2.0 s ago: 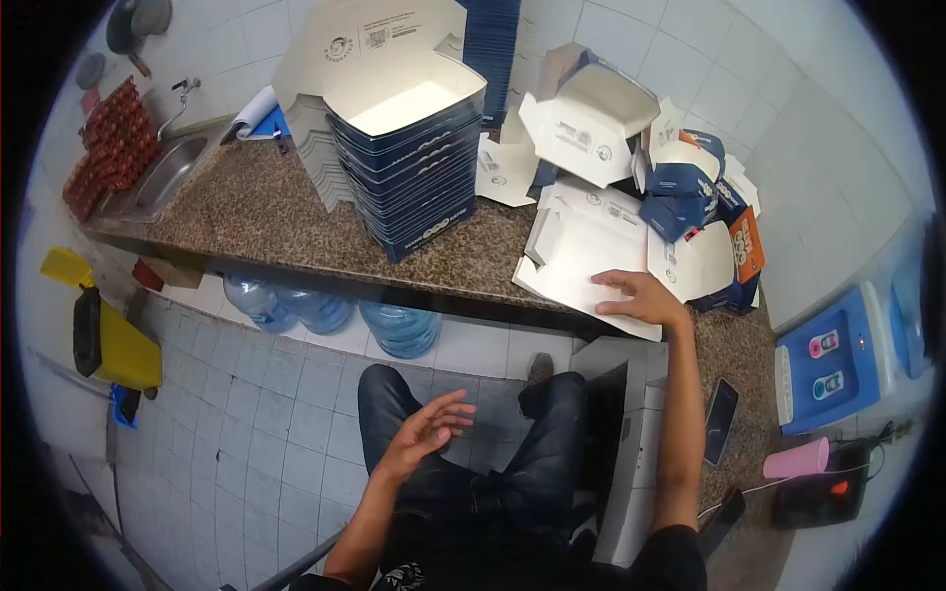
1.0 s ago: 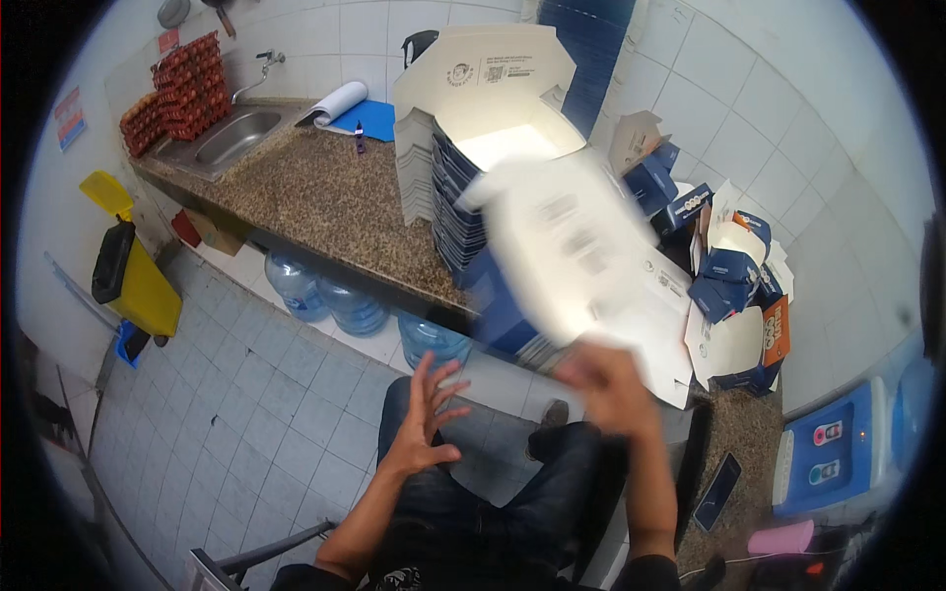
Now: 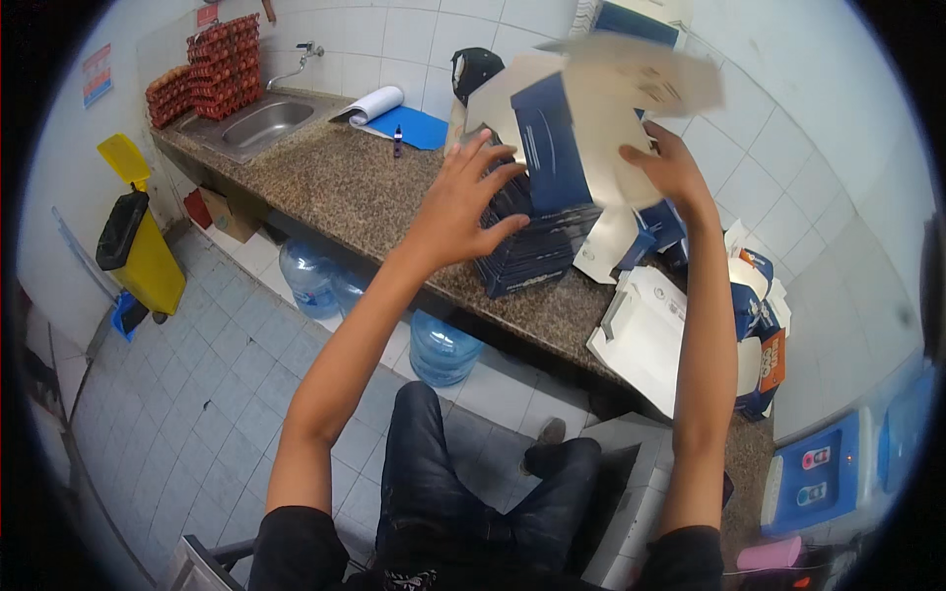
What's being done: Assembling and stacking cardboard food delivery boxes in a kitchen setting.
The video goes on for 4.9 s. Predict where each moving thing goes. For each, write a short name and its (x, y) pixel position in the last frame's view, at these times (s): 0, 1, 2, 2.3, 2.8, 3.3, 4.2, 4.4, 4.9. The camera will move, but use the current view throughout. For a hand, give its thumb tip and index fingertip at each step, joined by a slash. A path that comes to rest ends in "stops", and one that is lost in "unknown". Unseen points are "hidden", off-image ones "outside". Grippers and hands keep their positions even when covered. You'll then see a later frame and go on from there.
blue cardboard food box: (588, 136) (541, 117) (570, 129) (557, 131) (546, 132) (565, 135) stops
blue cardboard food box: (621, 244) (621, 244) (621, 244) (621, 244) (621, 244) (621, 244) (635, 224) (709, 179) (600, 114)
stack of nested blue food boxes: (529, 244) (529, 244) (529, 244) (545, 233) (525, 226) (533, 227) (534, 229) (548, 239) (553, 253)
left hand: (520, 221)/(513, 171) (553, 195)/(539, 190) (549, 219)/(506, 146) (561, 210)/(509, 143) (508, 131)/(498, 116) (504, 143)/(496, 116) (513, 146)/(498, 124) (535, 168)/(512, 135) (570, 206)/(571, 189)
right hand: (624, 150)/(627, 138) (569, 137)/(562, 149) (513, 152)/(519, 157) (574, 106)/(589, 121) (600, 127)/(603, 152) (598, 135)/(603, 149) (684, 222)/(699, 214) (749, 210)/(744, 208) (636, 129)/(646, 128)

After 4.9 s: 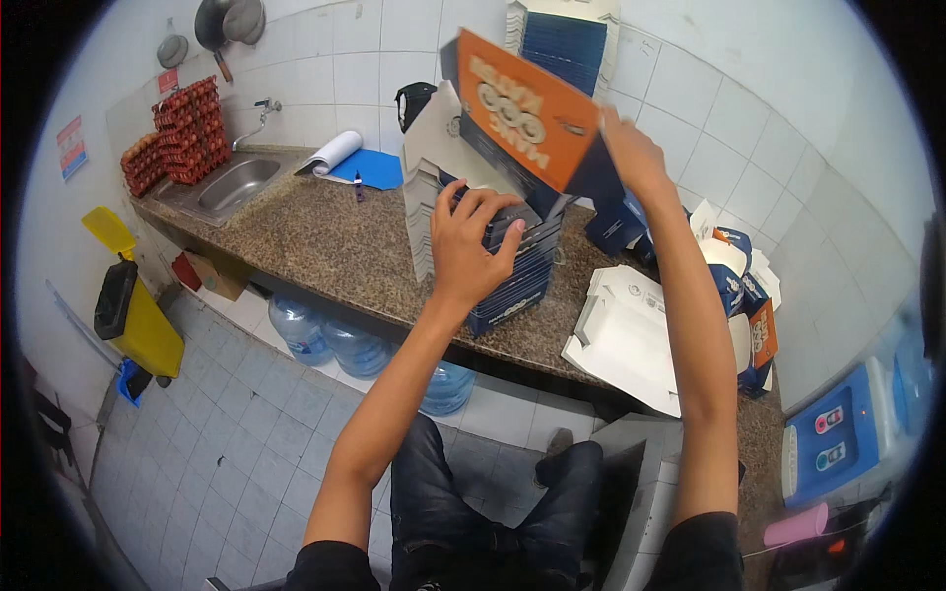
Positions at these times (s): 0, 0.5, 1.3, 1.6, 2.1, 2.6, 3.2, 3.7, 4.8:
blue cardboard food box: (535, 129) (606, 182) (527, 149) (518, 149) (533, 138) (523, 149) (527, 167) (527, 167) hidden
blue cardboard food box: (723, 257) (723, 257) (723, 257) (723, 257) (723, 257) (723, 257) (724, 258) (648, 140) (531, 146)
left hand: (519, 225)/(516, 209) (517, 238)/(516, 222) (515, 223)/(495, 221) (522, 227)/(501, 222) (527, 244)/(477, 191) (516, 242)/(461, 187) (508, 240)/(464, 192) (520, 253)/(519, 222) (518, 242)/(504, 222)
right hand: (582, 134)/(594, 131) (565, 125)/(559, 94) (583, 165)/(591, 159) (551, 154)/(559, 148) (484, 171)/(497, 169) (480, 164)/(495, 180) (704, 273)/(711, 257) (629, 120)/(635, 119) (575, 164)/(581, 149)

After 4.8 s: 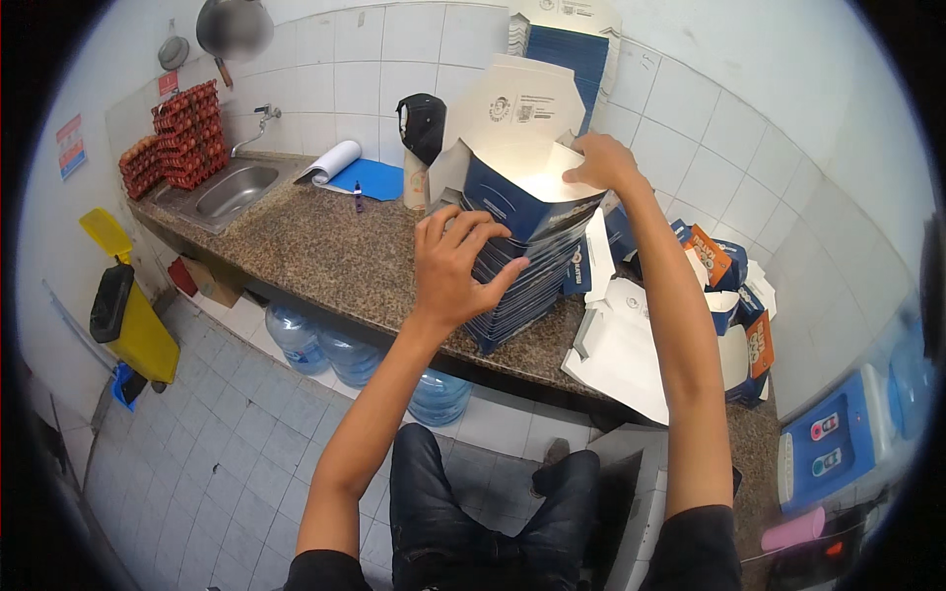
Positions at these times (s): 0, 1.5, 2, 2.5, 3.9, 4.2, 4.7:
blue cardboard food box: (529, 163) (529, 164) (510, 167) (509, 174) (512, 178) (507, 177) (515, 172)
left hand: (515, 258)/(501, 238) (532, 222)/(476, 183) (467, 177)/(449, 157) (468, 183)/(449, 157) (465, 203)/(463, 187) (467, 201)/(460, 185) (483, 228)/(477, 214)
right hand: (569, 178)/(575, 162) (570, 129)/(581, 146) (558, 149)/(565, 168) (554, 158)/(559, 166) (550, 155)/(557, 182) (546, 154)/(554, 176) (595, 227)/(593, 254)

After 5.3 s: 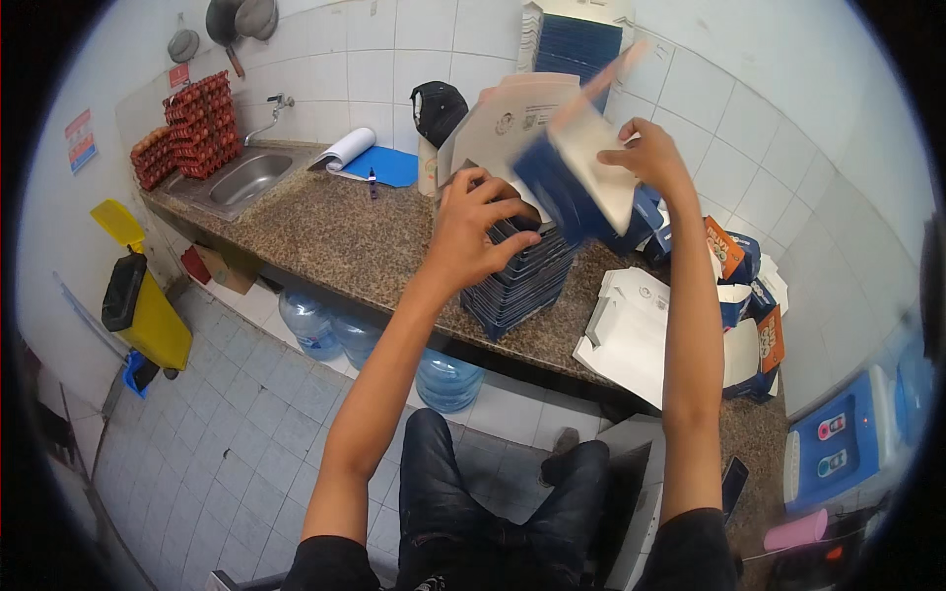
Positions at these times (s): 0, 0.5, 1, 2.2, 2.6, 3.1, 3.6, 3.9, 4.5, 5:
blue cardboard food box: (581, 170) (536, 144) (542, 141) (535, 126) (526, 125) (539, 148) (554, 162) (554, 162) (554, 162) hidden
blue cardboard food box: (730, 295) (730, 295) (730, 295) (730, 295) (730, 295) (730, 295) (730, 295) (708, 264) (726, 157) (564, 137)
left hand: (533, 241)/(530, 221) (533, 240)/(511, 212) (539, 221)/(513, 219) (531, 241)/(472, 174) (529, 243)/(473, 179) (518, 236)/(465, 174) (516, 225)/(466, 182) (525, 235)/(511, 189) (518, 241)/(509, 210) (523, 241)/(510, 207)
right hand: (605, 148)/(616, 149) (580, 169)/(586, 156) (566, 158)/(583, 145) (495, 166)/(501, 141) (492, 174)/(500, 164) (473, 166)/(490, 187) (607, 136)/(607, 150) (688, 268)/(694, 257) (636, 158)/(633, 141) (587, 145)/(598, 135)

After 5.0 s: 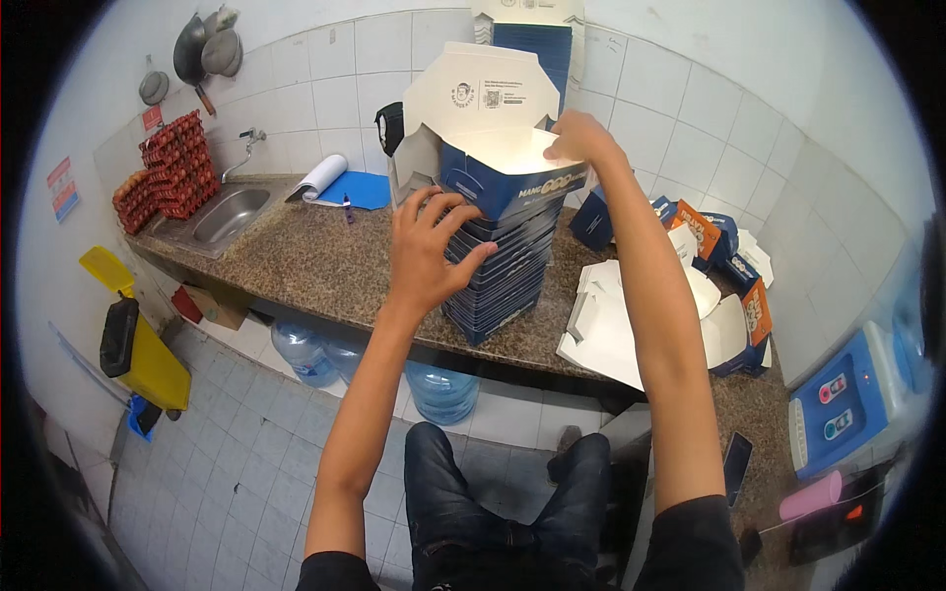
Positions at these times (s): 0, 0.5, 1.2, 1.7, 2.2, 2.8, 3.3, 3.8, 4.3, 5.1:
blue cardboard food box: (503, 145) (491, 143) (470, 150) (489, 142) (474, 141) (491, 154) (490, 160) (490, 160) (490, 160) hidden
blue cardboard food box: (698, 281) (698, 281) (698, 281) (698, 281) (698, 281) (698, 281) (683, 279) (636, 306) (617, 127) (496, 130)
left hand: (487, 247)/(470, 218) (477, 224)/(461, 219) (478, 225)/(442, 198) (481, 235)/(428, 184) (474, 230)/(426, 185) (481, 205)/(443, 174) (485, 205)/(440, 175) (475, 205)/(440, 176) (471, 223)/(461, 208) (482, 210)/(459, 203)
right hand: (543, 147)/(554, 136) (547, 153)/(546, 142) (474, 199)/(496, 198) (442, 188)/(454, 186) (460, 134)/(482, 150) (517, 132)/(528, 154) (663, 270)/(676, 262) (654, 287)/(661, 277) (606, 168)/(607, 165) (488, 165)/(507, 163)

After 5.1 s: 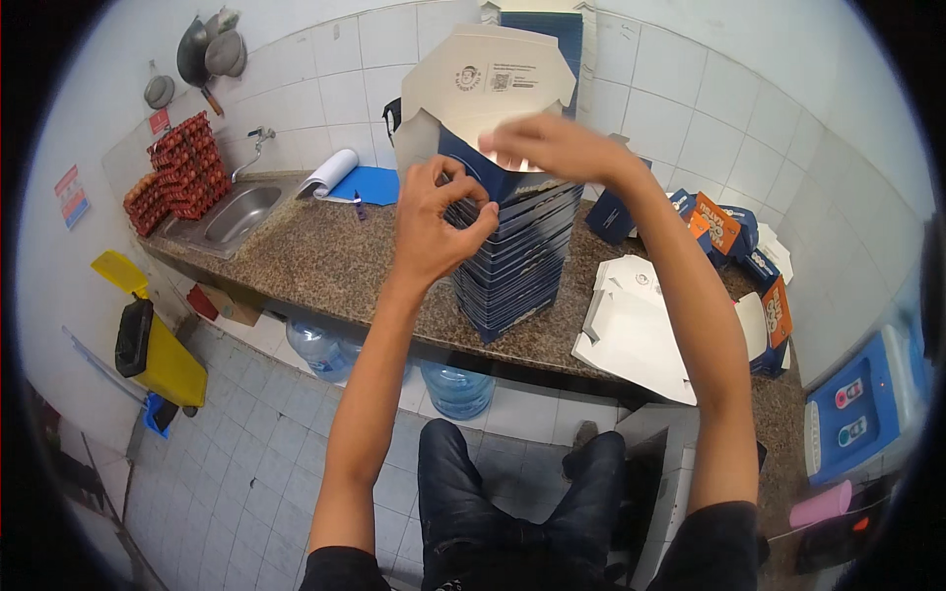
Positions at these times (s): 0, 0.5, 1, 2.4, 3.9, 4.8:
blue cardboard food box: (495, 130) (518, 124) (515, 135) (525, 149) hidden hidden
blue cardboard food box: (751, 327) (751, 327) (751, 327) (658, 321) (506, 123) (465, 139)
left hand: (493, 209)/(468, 201) (498, 223)/(447, 179) (493, 219)/(442, 173) (510, 223)/(509, 195) (515, 196)/(497, 198) (527, 213)/(469, 165)
right hand: (498, 160)/(519, 157) (462, 168)/(475, 162) (439, 174)/(455, 177) (649, 308)/(648, 313) (574, 121)/(579, 109) (506, 93)/(536, 119)

